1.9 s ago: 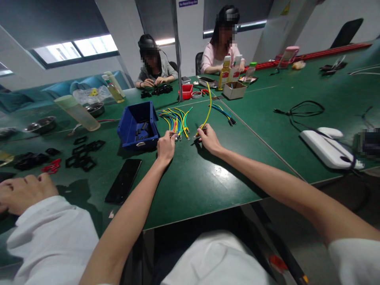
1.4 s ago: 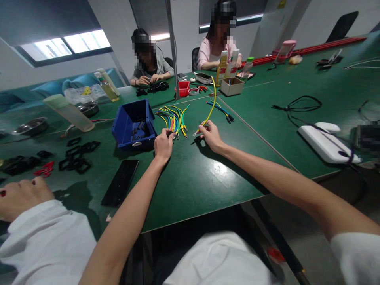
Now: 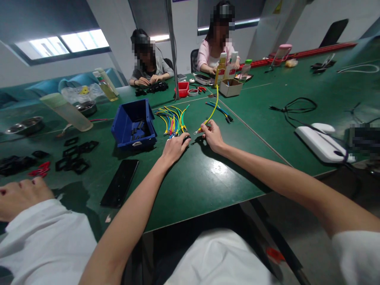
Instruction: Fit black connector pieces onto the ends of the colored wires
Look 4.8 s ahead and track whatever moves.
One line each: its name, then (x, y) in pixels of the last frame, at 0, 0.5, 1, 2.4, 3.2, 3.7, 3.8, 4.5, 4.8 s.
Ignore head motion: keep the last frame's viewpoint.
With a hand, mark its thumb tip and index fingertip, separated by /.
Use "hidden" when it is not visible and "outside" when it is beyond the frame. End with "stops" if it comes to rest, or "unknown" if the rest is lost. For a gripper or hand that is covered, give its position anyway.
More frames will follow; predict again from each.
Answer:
left hand: (190, 140)/(189, 137) (191, 146)/(187, 145) (189, 143)/(189, 144) (188, 141)/(187, 140) (189, 142)/(187, 139) (186, 145)/(189, 138) stops
right hand: (201, 124)/(203, 125) (199, 125)/(203, 126) (200, 126)/(204, 127) (197, 130)/(203, 126) stops

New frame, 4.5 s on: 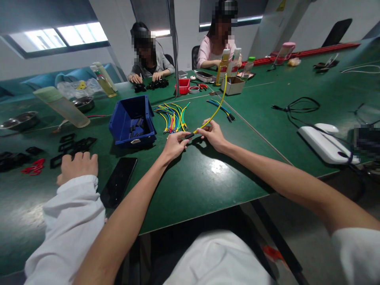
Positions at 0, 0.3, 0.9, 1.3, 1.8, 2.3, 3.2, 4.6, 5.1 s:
right hand: (197, 130)/(203, 125) (197, 129)/(204, 125) (196, 131)/(203, 127) (195, 133)/(203, 127) (196, 132)/(203, 127) (195, 133)/(201, 129) (194, 133)/(201, 130) (192, 134)/(198, 133) (191, 135)/(197, 133)

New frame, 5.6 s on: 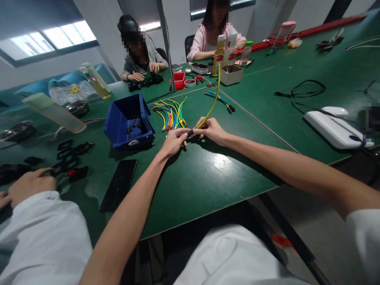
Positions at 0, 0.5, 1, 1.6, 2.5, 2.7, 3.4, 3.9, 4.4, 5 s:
yellow wire with ring terminal: (216, 98) (220, 97) (218, 97) (211, 98) (212, 103) (212, 99) (214, 97) (215, 98) (207, 98) (199, 96)
left hand: (188, 134)/(191, 130) (191, 136)/(190, 132) (190, 136)/(191, 131) (188, 137)/(192, 132) (187, 136)/(189, 131) (187, 137)/(189, 132) (189, 137)/(188, 133) (190, 136)/(191, 131) (190, 136)/(192, 131) (189, 138)/(188, 140)
right hand: (191, 131)/(196, 128) (192, 128)/(197, 125) (194, 127)/(198, 122) (191, 130)/(194, 119) (191, 129)/(195, 121) (190, 129)/(194, 121) (190, 129)/(194, 120) (194, 124)/(200, 111) (192, 123)/(198, 110) (190, 124)/(195, 110)

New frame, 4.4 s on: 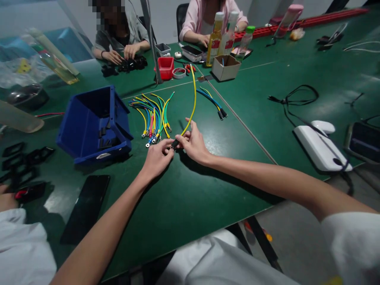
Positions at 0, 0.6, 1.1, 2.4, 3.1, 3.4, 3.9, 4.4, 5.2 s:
yellow wire with ring terminal: (195, 105) (185, 101) (168, 119) (207, 88) (210, 93) (212, 89) (209, 90) (208, 93) (209, 95)
black connector sleeve: (175, 143) (173, 144) (175, 149) (218, 109) hidden hidden hidden hidden (224, 112)
left hand: (173, 149)/(176, 142) (172, 152)/(171, 154) (167, 150)/(163, 162) (121, 145)/(119, 146) (121, 143)/(120, 143) (120, 142)/(119, 143) (112, 142)/(110, 138) stops
right hand: (176, 135)/(183, 117) (173, 137)/(180, 117) (174, 139)/(176, 126) (216, 112)/(214, 107) (222, 106)/(222, 103) (223, 107)/(222, 103) (223, 107)/(221, 104) (222, 108)/(219, 106) (164, 123)/(166, 121)

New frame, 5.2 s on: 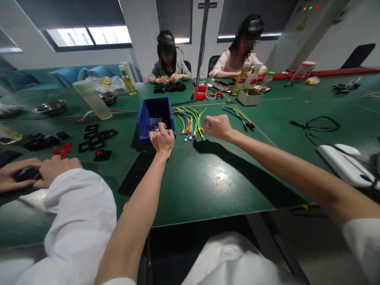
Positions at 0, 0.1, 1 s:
right hand: (206, 124)/(205, 124) (204, 121)/(204, 119) (201, 132)/(203, 136)

